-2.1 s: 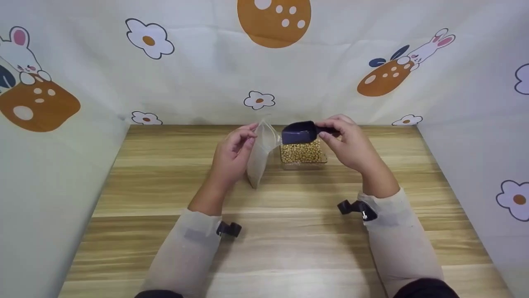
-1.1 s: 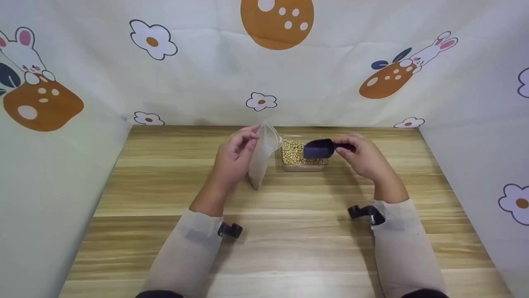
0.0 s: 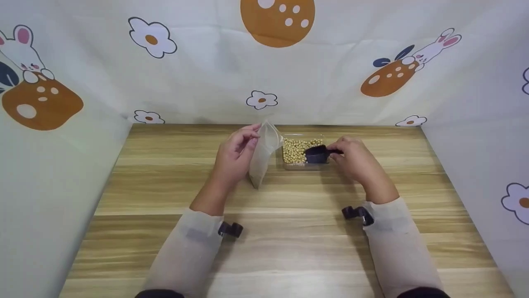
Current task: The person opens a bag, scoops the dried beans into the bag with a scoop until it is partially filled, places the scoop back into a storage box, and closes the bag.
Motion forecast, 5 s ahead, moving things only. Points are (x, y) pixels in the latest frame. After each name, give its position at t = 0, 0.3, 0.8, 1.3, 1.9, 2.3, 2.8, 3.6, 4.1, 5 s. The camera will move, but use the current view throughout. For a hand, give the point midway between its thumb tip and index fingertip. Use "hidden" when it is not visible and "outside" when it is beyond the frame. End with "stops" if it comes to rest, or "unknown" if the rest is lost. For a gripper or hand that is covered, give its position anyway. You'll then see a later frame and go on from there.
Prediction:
black plastic scoop: (319, 154) (317, 154) (314, 155) (313, 154) (311, 152) (312, 152) (314, 145) (311, 135) (292, 132) (285, 127)
right hand: (326, 155) (323, 155) (319, 156) (317, 157) (317, 153) (318, 152) (325, 148) (323, 138) (304, 133) (296, 125)

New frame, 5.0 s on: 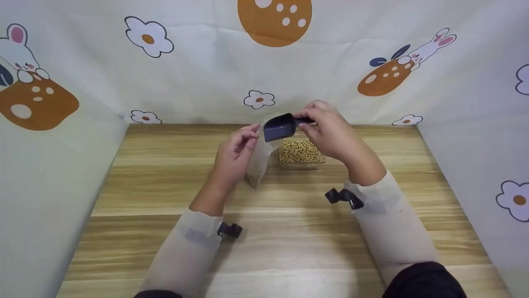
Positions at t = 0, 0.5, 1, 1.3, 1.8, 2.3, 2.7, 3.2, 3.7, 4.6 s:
black plastic scoop: (283, 127) (297, 126) (306, 129) (309, 131) (313, 136) (313, 141) (311, 145) (308, 146) (305, 146) (301, 146)
right hand: (293, 125) (308, 126) (318, 129) (321, 131) (323, 136) (322, 140) (318, 143) (315, 145) (311, 147) (305, 146)

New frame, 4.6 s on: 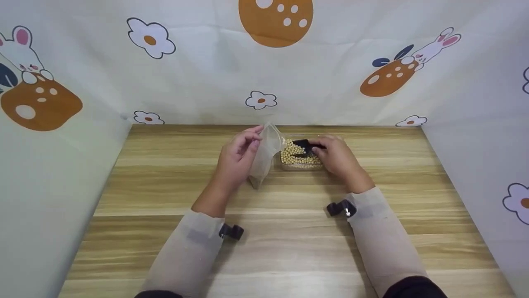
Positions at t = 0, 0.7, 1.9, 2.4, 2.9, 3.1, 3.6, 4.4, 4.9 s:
black plastic scoop: (303, 147) (308, 144) (315, 129) (300, 129) (286, 129) (284, 128) (286, 128) (311, 135) (318, 141)
right hand: (307, 147) (317, 143) (327, 131) (312, 129) (297, 126) (295, 125) (297, 126) (323, 135) (329, 141)

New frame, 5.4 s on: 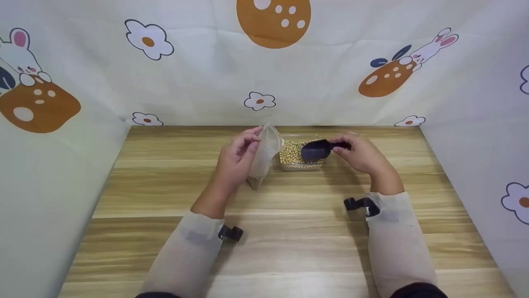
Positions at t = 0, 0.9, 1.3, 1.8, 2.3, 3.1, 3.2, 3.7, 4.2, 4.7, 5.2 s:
black plastic scoop: (318, 150) (313, 154) (309, 154) (305, 154) (301, 155) (307, 150) (310, 149) (314, 143) (312, 135) (295, 136) (283, 133)
right hand: (329, 148) (322, 152) (318, 155) (313, 156) (307, 157) (318, 149) (321, 147) (325, 144) (323, 136) (308, 135) (293, 131)

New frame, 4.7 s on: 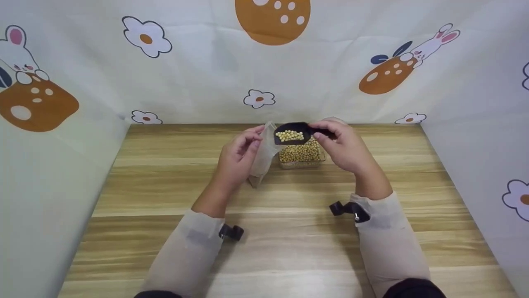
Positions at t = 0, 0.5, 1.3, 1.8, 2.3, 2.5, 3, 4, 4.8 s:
black plastic scoop: (295, 133) (283, 130) (290, 129) (305, 131) (312, 133) (314, 134) (314, 139) (311, 146) (305, 146)
right hand: (308, 133) (293, 128) (303, 126) (317, 130) (323, 132) (324, 134) (324, 138) (319, 145) (310, 145)

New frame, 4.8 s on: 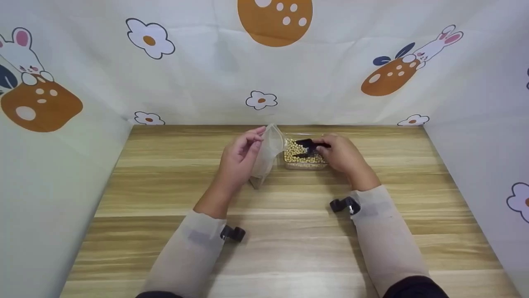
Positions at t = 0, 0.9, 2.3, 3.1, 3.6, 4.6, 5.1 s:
black plastic scoop: (307, 147) (317, 142) (295, 135) (284, 134) (299, 136) (323, 149) (321, 153)
right hand: (312, 147) (328, 141) (307, 133) (295, 130) (311, 133) (335, 148) (330, 152)

